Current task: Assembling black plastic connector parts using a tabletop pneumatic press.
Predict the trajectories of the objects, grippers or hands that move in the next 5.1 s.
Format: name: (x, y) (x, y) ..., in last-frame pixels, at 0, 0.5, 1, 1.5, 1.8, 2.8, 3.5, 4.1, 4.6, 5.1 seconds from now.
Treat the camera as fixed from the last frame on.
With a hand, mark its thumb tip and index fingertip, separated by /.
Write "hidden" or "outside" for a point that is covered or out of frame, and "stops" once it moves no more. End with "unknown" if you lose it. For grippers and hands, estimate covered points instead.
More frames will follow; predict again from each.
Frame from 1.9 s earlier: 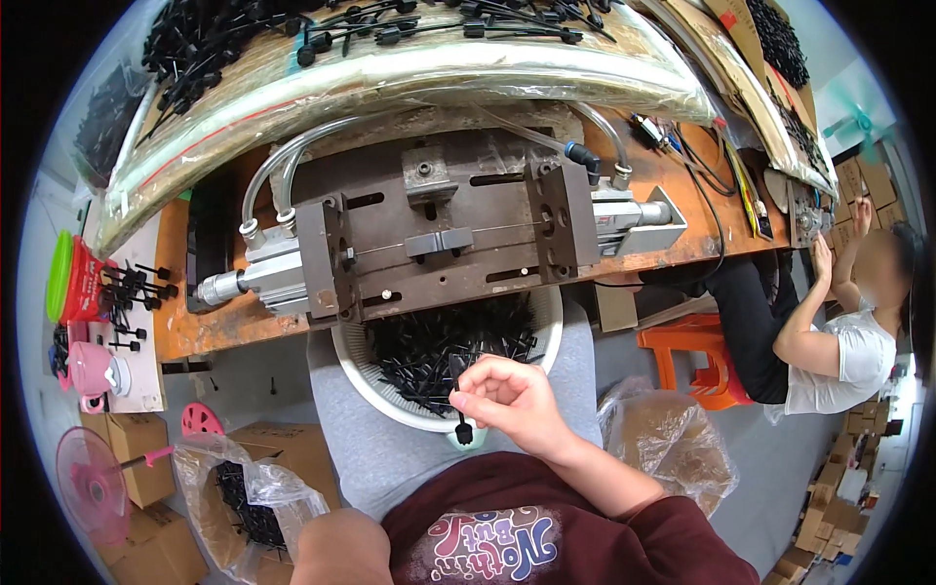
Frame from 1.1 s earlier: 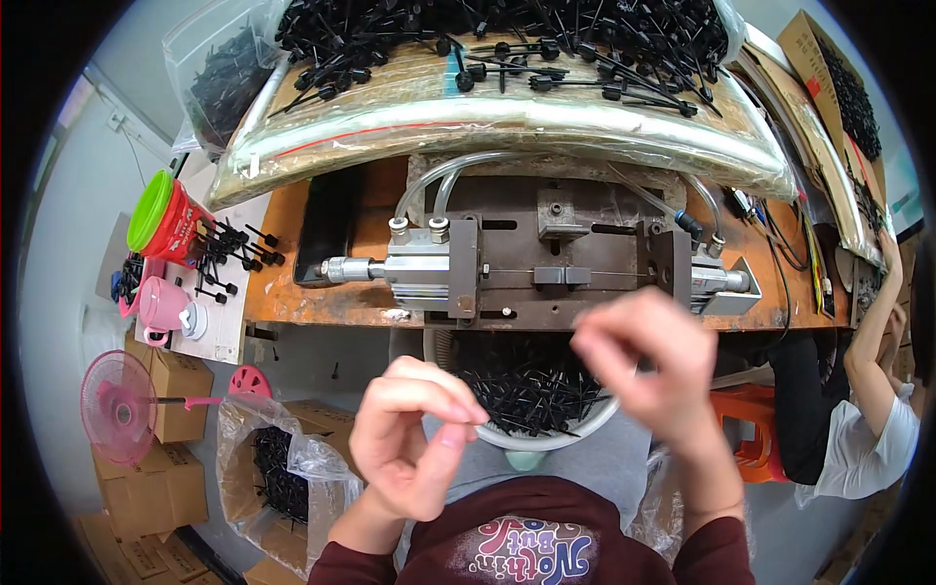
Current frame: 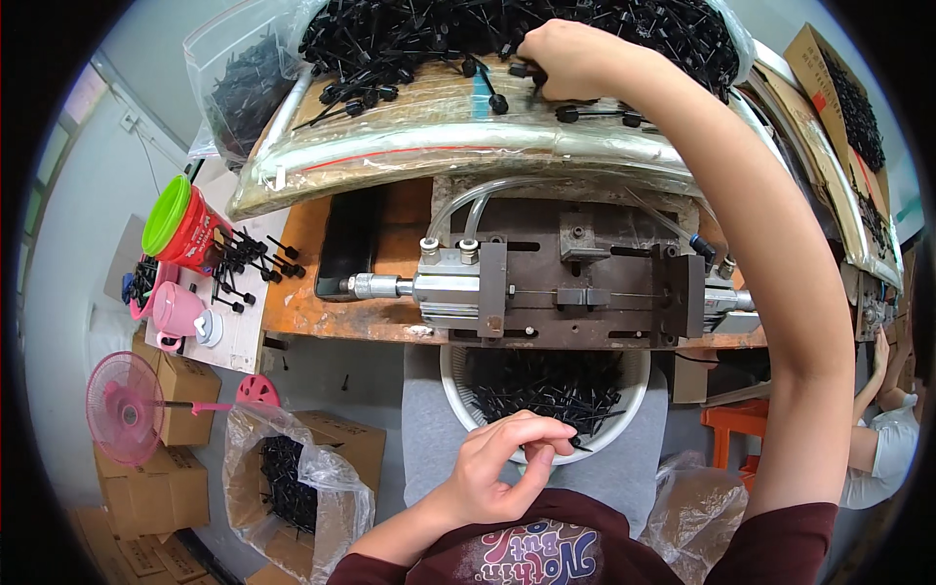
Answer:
bunch of black connectors: (528, 70) (591, 38) (629, 224) (597, 361) (540, 362) (518, 372) (537, 373) (523, 364) (508, 360) (524, 386)
black plastic connector: hidden hidden hidden hidden (671, 317) (582, 302) (582, 316) hidden hidden hidden
black plastic connector: hidden hidden hidden hidden hidden hidden (547, 387) (585, 303) (582, 302) hidden
black plastic connector: hidden hidden hidden hidden hidden hidden hidden hidden (509, 354) (562, 371)
left hand: (549, 447)/(561, 428) (556, 447)/(569, 425) (577, 370)/(505, 243) (595, 395)/(596, 343) (551, 378)/(553, 393) (490, 365)/(533, 379) (523, 359)/(563, 367) (519, 376)/(545, 384) (513, 374)/(537, 375) (533, 386)/(553, 379)
right hand: (557, 85)/(537, 65) (597, 53)/(611, 54) (608, 220)/(620, 225) (620, 326)/(613, 295) (659, 325)/(672, 296) (582, 362)/(588, 343) (576, 463)/(573, 434) (581, 372)/(586, 351) (588, 364)/(587, 339) (578, 425)/(578, 398)

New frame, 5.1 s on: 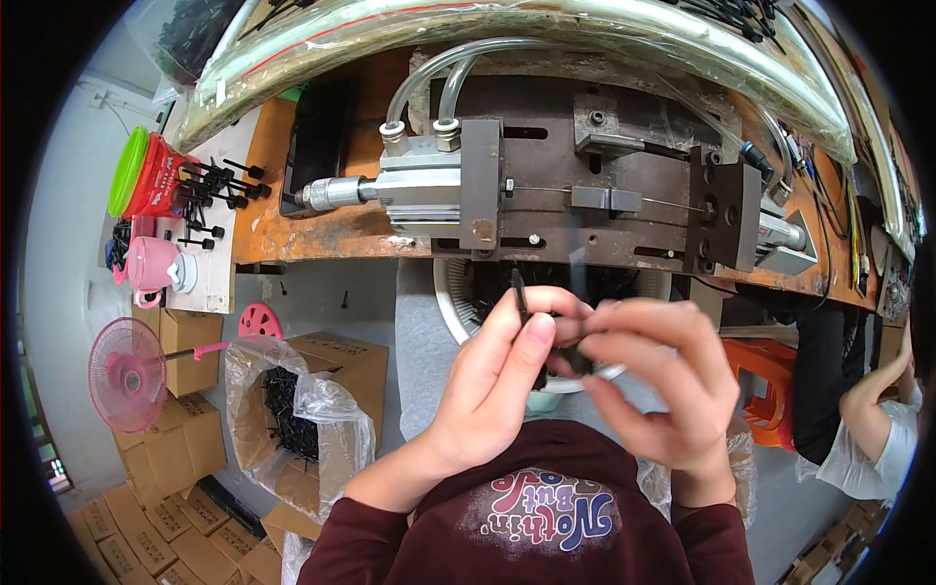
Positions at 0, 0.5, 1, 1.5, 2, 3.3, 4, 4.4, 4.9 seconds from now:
bunch of black connectors: (525, 322) (490, 326) (522, 319) (544, 297) (603, 192) hidden hidden hidden hidden
black plastic connector: (578, 300) (605, 204) (606, 197) (607, 201) hidden hidden hidden hidden hidden
bunch of black connectors: hidden hidden hidden hidden outside hidden (759, 280) (751, 302) (744, 293)
left hand: (538, 317)/(565, 307) (545, 344)/(545, 279) (564, 384)/(548, 260) (537, 380)/(532, 319) (593, 295)/(600, 264) (629, 373)/(644, 305) (591, 334)/(600, 296) (599, 291)/(605, 260) (618, 328)/(638, 282)
right hand: (594, 370)/(598, 341) (620, 299)/(615, 269) (615, 290)/(613, 261) (619, 291)/(616, 257) (711, 10)/outside unknown

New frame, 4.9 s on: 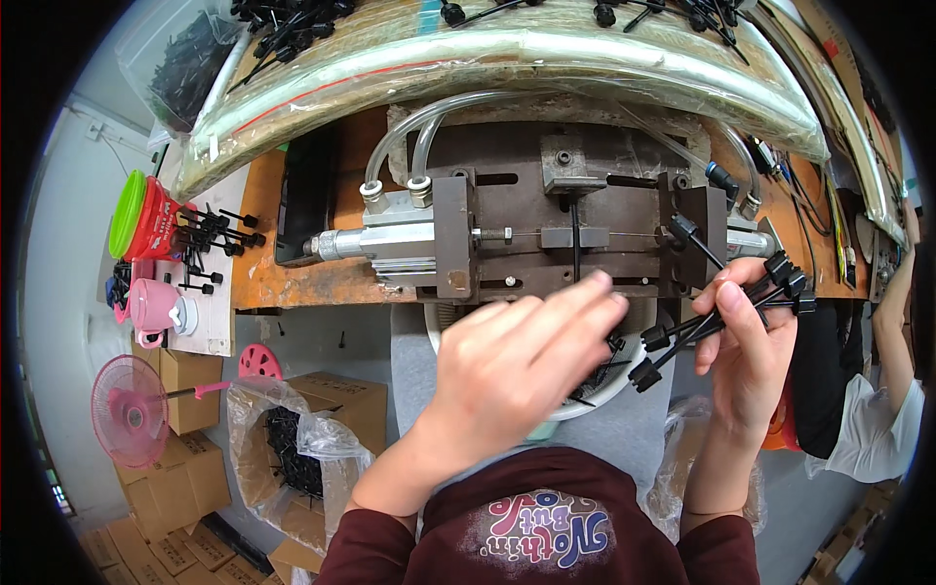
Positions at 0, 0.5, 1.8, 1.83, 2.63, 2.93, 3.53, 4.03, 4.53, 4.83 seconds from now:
bunch of black connectors: (717, 312) (725, 308) (723, 323) (721, 325) (714, 329) (754, 305) (763, 358) (689, 375) (636, 363) (661, 385)
black plastic connector: hidden hidden (590, 283) (581, 263) (577, 256) hidden hidden hidden hidden hidden
black plastic connector: hidden hidden hidden hidden (659, 379) (593, 411) (574, 240) (574, 246) hidden hidden
left hand: (595, 357)/(610, 314) (586, 357)/(585, 323) (584, 373)/(586, 333) (582, 356)/(582, 319) (629, 423)/(651, 368) (601, 429)/(605, 384) (582, 322)/(575, 300) (575, 318)/(577, 298) (612, 447)/(613, 384) (585, 379)/(600, 341)
right hand: (718, 293)/(712, 279) (747, 274)/(710, 277) (736, 297)/(707, 287) (731, 300)/(704, 292) (721, 311)/(692, 314) (769, 292)/(741, 266) (718, 334)/(747, 309) (671, 346)/(692, 320) (620, 358)/(625, 325) (634, 348)/(643, 307)

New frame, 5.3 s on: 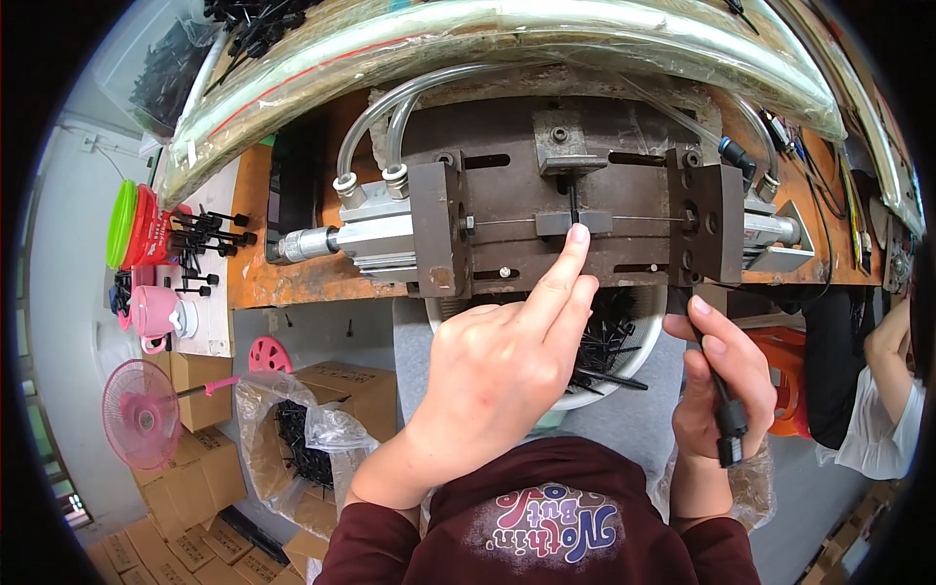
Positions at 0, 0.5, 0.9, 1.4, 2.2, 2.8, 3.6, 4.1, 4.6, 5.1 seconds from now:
bunch of black connectors: (717, 383) (656, 400) (709, 364) (666, 278) (574, 220) hidden hidden hidden hidden hidden
black plastic connector: (573, 224) (575, 243) hidden hidden hidden hidden hidden hidden hidden hidden
black plastic connector: (603, 377) (528, 470) (606, 385) (601, 377) (503, 361) hidden hidden hidden hidden hidden
black plastic connector: hidden (641, 341) (578, 228) (575, 224) hidden hidden hidden hidden hidden hidden
black plastic connector: hidden hidden hidden hidden hidden hidden (203, 240) (203, 240) (257, 226) (255, 231)
left hand: (568, 321)/(574, 290) (625, 424)/(641, 369) (570, 323)/(574, 291) (570, 315)/(576, 286) (503, 360)/(553, 362) (557, 422)/(561, 457) unknown
right hand: (664, 358)/(705, 341) (636, 345)/(647, 325) (657, 448)/(741, 312) (643, 339)/(665, 306) (583, 314)/(587, 291) (580, 334)/(555, 350) (753, 315)/(717, 287) (677, 344)/(668, 320) (672, 352)/(661, 335) (646, 368)/(638, 351)

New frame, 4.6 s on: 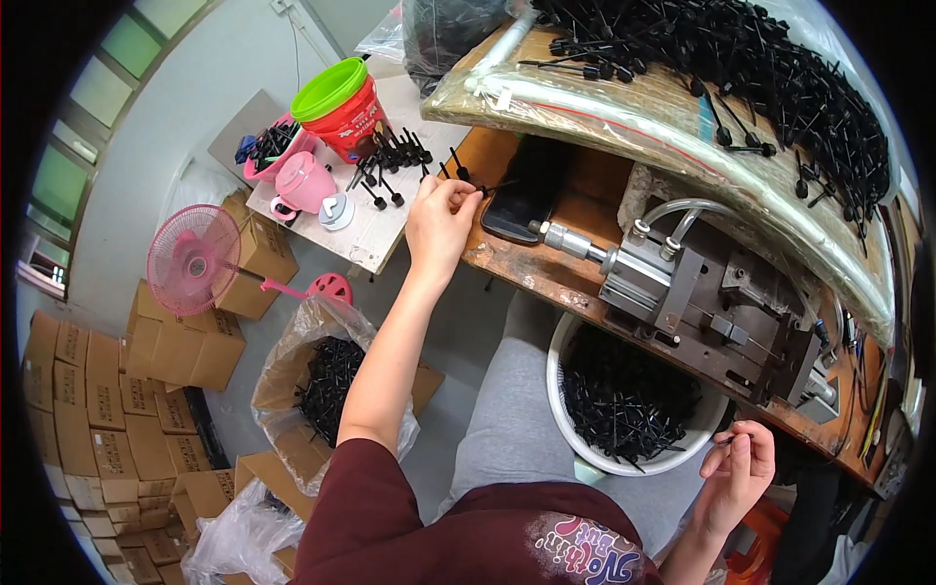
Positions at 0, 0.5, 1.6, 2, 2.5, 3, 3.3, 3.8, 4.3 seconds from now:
black plastic connector: (483, 190) (490, 194) (714, 435) (715, 436) (713, 436) (722, 362) (727, 327) (729, 327) hidden
left hand: (476, 196)/(469, 186) (482, 199)/(480, 188) (654, 480)/(676, 462) (653, 482)/(676, 461) (657, 486)/(674, 463) (678, 429)/(698, 405) (695, 389)/(708, 368) (692, 387)/(703, 372) (665, 459)/(682, 438)
right hand: (742, 436)/(738, 425) (725, 440)/(721, 429) (751, 400)/(728, 405) (744, 409)/(726, 405) (737, 414)/(724, 406) (732, 416)/(734, 404) outside outside unknown

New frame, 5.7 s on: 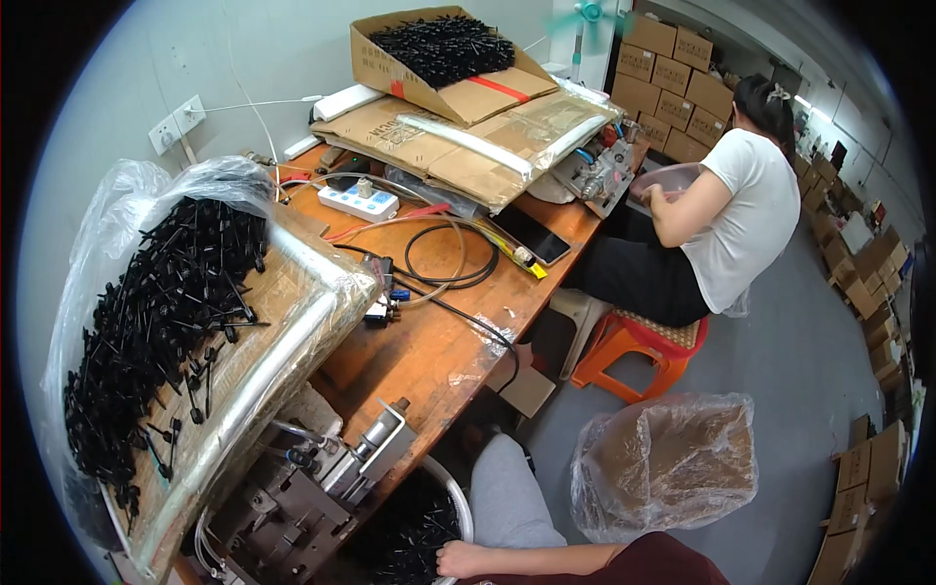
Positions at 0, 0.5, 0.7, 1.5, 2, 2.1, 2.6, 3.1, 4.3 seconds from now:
white plastic basket of black parts: (407, 534) (392, 538) (393, 543) (358, 580) stops
bunch of black connectors: hidden hidden hidden (168, 377) (160, 404) (153, 411) (284, 582) (369, 560) (366, 577)
left hand: (342, 572)/(319, 561) (345, 581)/(335, 580) (351, 583)/(333, 576) outside outside outside outside outside/(313, 574) outside/(348, 584)
right hand: (448, 573)/(450, 568) (459, 567)/(456, 565) (461, 577)/(448, 571) (190, 391)/(191, 385) (186, 408)/(185, 401) (181, 418)/(177, 411) outside (359, 566)/(350, 535) (358, 569)/(334, 521)

